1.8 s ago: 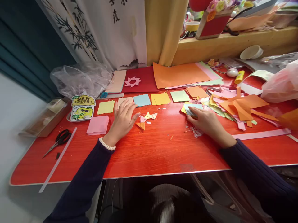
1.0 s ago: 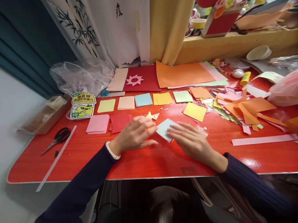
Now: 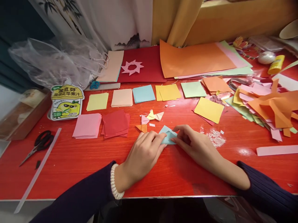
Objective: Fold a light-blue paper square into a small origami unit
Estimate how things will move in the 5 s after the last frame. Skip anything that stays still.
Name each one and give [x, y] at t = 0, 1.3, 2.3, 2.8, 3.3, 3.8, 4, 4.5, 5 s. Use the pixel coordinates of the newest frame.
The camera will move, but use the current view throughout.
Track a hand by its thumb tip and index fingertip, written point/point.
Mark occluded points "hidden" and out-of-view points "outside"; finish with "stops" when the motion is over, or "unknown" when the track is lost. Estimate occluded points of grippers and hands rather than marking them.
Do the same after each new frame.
left hand: [166, 145]/[166, 135] [165, 150]/[167, 136] [164, 160]/[169, 147] [163, 157]/[168, 144] [163, 154]/[166, 143] [164, 155]/[166, 142] [163, 154]/[166, 142] [163, 155]/[166, 143] [165, 161]/[168, 148]
right hand: [175, 139]/[175, 133] [186, 140]/[171, 134] [185, 139]/[168, 135] [184, 140]/[167, 134] [183, 146]/[174, 138] [185, 152]/[171, 144] [187, 153]/[172, 145] [185, 153]/[172, 146] [179, 156]/[171, 146]

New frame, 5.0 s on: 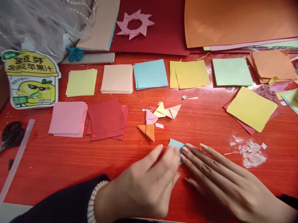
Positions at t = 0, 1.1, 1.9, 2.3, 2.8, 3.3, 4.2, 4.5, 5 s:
light-blue paper square: [177, 149] [178, 154] [216, 171] [205, 161] [212, 165] [194, 154] [190, 156] [191, 153] [192, 157]
left hand: [173, 179]/[180, 163] [166, 192]/[167, 174] [195, 176]/[190, 178] [197, 183]/[204, 148] [186, 171]/[196, 138] [184, 182]/[185, 167] [180, 179]/[194, 169] [184, 166]/[193, 147] [185, 174]/[199, 160]
right hand: [197, 179]/[184, 162] [246, 151]/[239, 139] [249, 184]/[217, 168] [214, 182]/[206, 178] [222, 166]/[222, 183] [202, 154]/[220, 161] [218, 179]/[202, 172] [204, 163]/[198, 161] [202, 161]/[202, 161]

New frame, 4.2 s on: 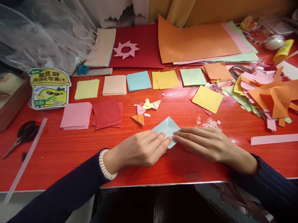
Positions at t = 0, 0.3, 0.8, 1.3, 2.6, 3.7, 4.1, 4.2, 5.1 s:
left hand: [163, 148]/[171, 139] [164, 137]/[168, 123] [165, 141]/[173, 131] [166, 143]/[169, 130] [165, 145]/[169, 137] [165, 144]/[169, 137] [167, 146]/[169, 136] [169, 148]/[168, 136] [158, 157]/[161, 148]
right hand: [186, 142]/[176, 139] [178, 135]/[175, 135] [177, 134]/[178, 135] [176, 131]/[176, 129] [181, 136]/[169, 131] [181, 135]/[170, 130] [179, 139]/[171, 130] [180, 143]/[173, 133] [196, 143]/[185, 133]

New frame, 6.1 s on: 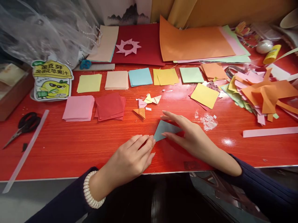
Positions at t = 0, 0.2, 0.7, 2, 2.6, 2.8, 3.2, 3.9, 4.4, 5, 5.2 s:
left hand: [151, 154]/[156, 142] [151, 154]/[157, 142] [160, 150]/[163, 140] [162, 140]/[160, 137] [160, 149]/[167, 137] [159, 149]/[166, 137] [160, 148]/[167, 137] [160, 150]/[166, 140] [162, 153]/[167, 138] stops
right hand: [167, 132]/[164, 113] [173, 132]/[166, 116] [173, 155]/[165, 144] [180, 139]/[173, 137] [176, 138]/[175, 136] [174, 137]/[174, 136] [176, 136]/[175, 138] [172, 138]/[172, 131] [171, 136]/[171, 132] stops

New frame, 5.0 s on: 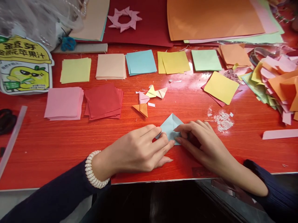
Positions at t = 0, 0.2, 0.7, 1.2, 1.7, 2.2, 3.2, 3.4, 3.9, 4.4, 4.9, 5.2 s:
light-blue paper square: [172, 129] [172, 129] [172, 129] [172, 129] [173, 130] [175, 132] [183, 132] [182, 131] stops
left hand: [167, 160]/[173, 141] [167, 162]/[174, 143] [167, 163]/[172, 143] [167, 160]/[170, 143] [167, 160]/[172, 145] [162, 156]/[163, 145] [168, 146]/[172, 142] [170, 148]/[177, 141] [169, 150]/[178, 145] stops
right hand: [178, 138]/[177, 133] [178, 137]/[177, 134] [178, 137]/[176, 133] [179, 139]/[178, 130] [187, 138]/[177, 129] [193, 150]/[182, 137] [199, 148]/[189, 149] [193, 140]/[187, 141] [186, 138]/[183, 137] [193, 155]/[186, 143] [193, 154]/[183, 140] [202, 146]/[190, 135]

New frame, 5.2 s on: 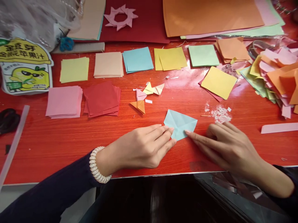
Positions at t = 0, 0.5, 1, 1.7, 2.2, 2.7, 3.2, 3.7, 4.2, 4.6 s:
light-blue paper square: [179, 125] [181, 126] [180, 131] [177, 128] [176, 127] [176, 127] [178, 127] [179, 131] [177, 136] [176, 137]
left hand: [167, 146]/[172, 139] [160, 135]/[164, 131] [161, 136]/[170, 134] [161, 141]/[171, 138] [166, 144]/[175, 140] [166, 144]/[174, 140] [165, 144]/[171, 141] [162, 136]/[169, 131] [164, 140]/[170, 135] [163, 143]/[173, 139]
right hand: [199, 141]/[187, 131] [190, 152]/[186, 141] [201, 155]/[183, 146] [183, 135]/[181, 135] [180, 133]/[181, 130] [179, 132]/[182, 131] [191, 127]/[194, 121] [183, 149]/[179, 139] [189, 140]/[182, 124] [191, 150]/[177, 139]

